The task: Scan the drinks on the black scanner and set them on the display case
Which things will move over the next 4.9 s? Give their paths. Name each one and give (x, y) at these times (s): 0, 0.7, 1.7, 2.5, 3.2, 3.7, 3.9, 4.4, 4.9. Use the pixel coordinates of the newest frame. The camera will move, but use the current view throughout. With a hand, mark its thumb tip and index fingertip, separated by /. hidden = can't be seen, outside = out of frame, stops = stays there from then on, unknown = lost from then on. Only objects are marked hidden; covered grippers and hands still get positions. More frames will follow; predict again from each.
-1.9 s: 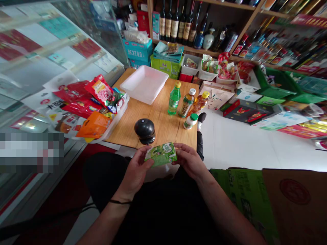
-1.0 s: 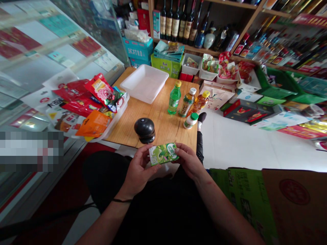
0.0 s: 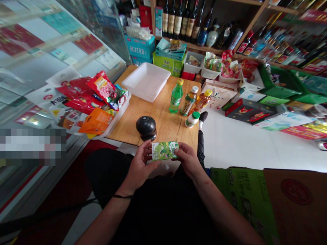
small green drink carton: (165, 150) (165, 150) (163, 150) (158, 154) (57, 176) outside hidden hidden hidden
left hand: (160, 161)/(151, 142) (157, 159)/(152, 143) (153, 157)/(149, 143) (146, 163)/(142, 147) (63, 190)/(59, 168) outside unknown
right hand: (174, 149)/(173, 147) (173, 150)/(173, 145) (171, 151)/(171, 143) (166, 153)/(166, 147) (69, 176)/(34, 166) outside outside unknown

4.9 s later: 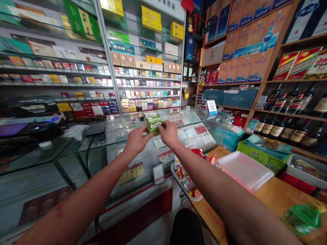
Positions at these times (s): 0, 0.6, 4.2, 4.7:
right hand: (160, 126)/(159, 126) (157, 129)/(156, 128) outside outside

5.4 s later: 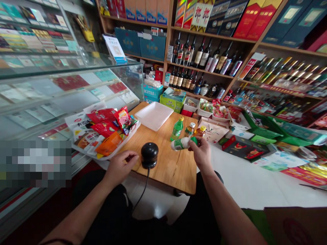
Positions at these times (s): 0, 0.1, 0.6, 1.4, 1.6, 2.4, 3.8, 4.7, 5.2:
small white bottle with green cap: (183, 144) (178, 140) (154, 130) (148, 135) (147, 134) (145, 132) outside hidden hidden
left hand: (138, 157)/(138, 156) (145, 147)/(145, 146) (145, 135)/(147, 131) (140, 137)/(141, 134) (140, 136)/(141, 133) (136, 134)/(138, 129) outside unknown
right hand: (190, 141)/(192, 139) (188, 137)/(189, 135) (163, 128)/(166, 128) (155, 133)/(157, 133) (156, 132)/(159, 132) (150, 131)/(155, 126) outside unknown

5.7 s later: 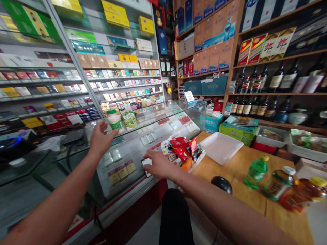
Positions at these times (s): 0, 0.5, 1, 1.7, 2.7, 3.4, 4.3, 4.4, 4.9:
amber iced tea bottle with yellow cap: (302, 195) (302, 195) (302, 195) (302, 195) (304, 192) (285, 223) (244, 164) (239, 160) (218, 153)
left hand: (119, 130)/(106, 123) (161, 176)/(157, 168) unknown
right hand: (144, 166)/(143, 159) (207, 222)/(200, 211) outside (321, 237)/(309, 233) (309, 196)/(317, 191) (296, 231)/(297, 226) (256, 170)/(254, 172) (250, 166)/(247, 167) (229, 158)/(225, 159)

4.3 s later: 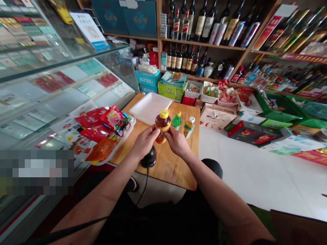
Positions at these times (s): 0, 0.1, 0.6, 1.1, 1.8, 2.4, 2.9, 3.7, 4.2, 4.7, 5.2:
amber iced tea bottle with yellow cap: (162, 126) (159, 123) (139, 122) (129, 121) (128, 123) (130, 125) (130, 130) (130, 134) stops
left hand: (160, 130)/(162, 127) (156, 127)/(158, 125) (143, 125)/(143, 121) (129, 124)/(130, 117) (124, 123)/(122, 115) (126, 125)/(123, 118) (127, 128)/(122, 120) (127, 133)/(121, 125) (126, 134)/(120, 125) (127, 134)/(121, 125) (130, 134)/(122, 124)
right hand: (165, 132)/(165, 134) (161, 130)/(160, 131) (142, 127)/(141, 128) (146, 128)/(144, 131) (149, 130)/(147, 128) (151, 131)/(149, 130) (150, 132)/(149, 133) (149, 137)/(149, 140) stops

